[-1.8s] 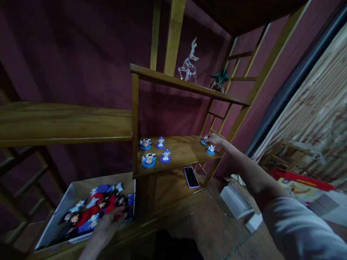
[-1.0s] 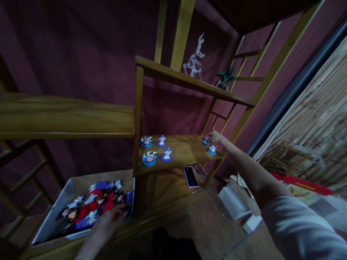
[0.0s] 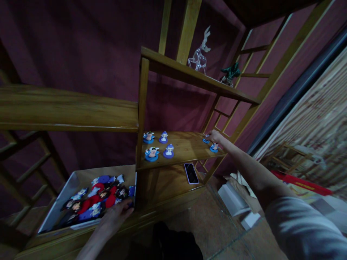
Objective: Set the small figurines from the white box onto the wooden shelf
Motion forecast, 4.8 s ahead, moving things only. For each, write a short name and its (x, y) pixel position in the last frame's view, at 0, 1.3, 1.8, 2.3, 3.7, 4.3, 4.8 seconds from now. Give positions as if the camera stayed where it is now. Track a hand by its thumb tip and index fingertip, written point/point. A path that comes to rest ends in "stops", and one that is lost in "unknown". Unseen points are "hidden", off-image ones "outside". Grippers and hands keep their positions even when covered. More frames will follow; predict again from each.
left hand: (131, 208)/(132, 203) (86, 196)/(87, 193) (60, 206)/(58, 202) (63, 204)/(61, 200) (61, 207)/(58, 201) (106, 196)/(107, 195) (102, 203)/(99, 196)
right hand: (207, 140)/(207, 138) (195, 182)/(189, 179) (125, 195)/(120, 199) (122, 206)/(118, 206) (127, 202)/(123, 202) (114, 199)/(109, 199) (132, 192)/(129, 186)

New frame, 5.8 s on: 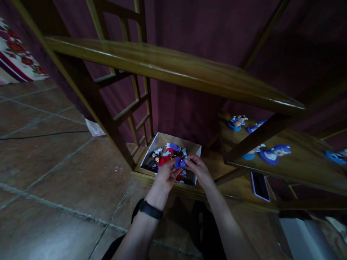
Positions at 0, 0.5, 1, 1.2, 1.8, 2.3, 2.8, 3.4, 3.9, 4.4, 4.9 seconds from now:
purple and white figurine: (183, 163) (183, 162) (189, 157) (189, 158) (187, 158) (187, 159) (187, 160) (190, 160) (188, 161) stops
left hand: (176, 161)/(177, 159) (176, 161)/(176, 159) (178, 161)/(178, 160) (178, 160)/(179, 160) (180, 162)/(180, 162) (181, 159)/(181, 162) (182, 160)/(181, 163) (186, 162)/(183, 163) (185, 162)/(183, 163) (184, 160)/(184, 163) (183, 160)/(184, 161)

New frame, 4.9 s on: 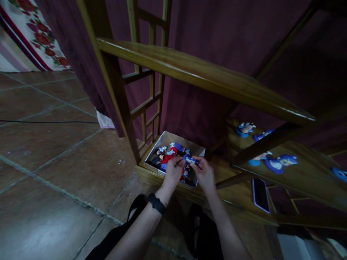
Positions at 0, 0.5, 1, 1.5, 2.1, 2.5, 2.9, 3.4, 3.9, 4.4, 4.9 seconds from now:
left hand: (188, 160)/(188, 160) (188, 158)/(187, 160) (189, 160)/(186, 158) (187, 160)/(184, 161) (186, 159)/(185, 157) (186, 159)/(185, 158) (188, 158)/(185, 154) (190, 160)/(187, 155) (184, 159)/(182, 158) (184, 160)/(183, 158) (184, 162)/(184, 161)

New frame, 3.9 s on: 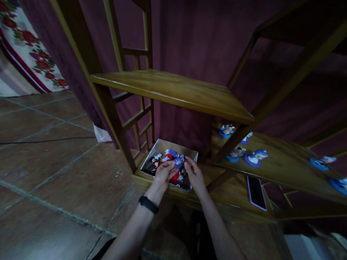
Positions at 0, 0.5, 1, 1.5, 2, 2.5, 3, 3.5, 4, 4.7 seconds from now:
right hand: (185, 165)/(185, 158) (183, 166)/(182, 166) (184, 166)/(183, 167) (185, 166)/(185, 167) (185, 164)/(184, 166) (183, 166)/(183, 167) (183, 167)/(183, 167) (185, 166)/(185, 166) (184, 166)/(184, 164) (182, 165)/(183, 160)

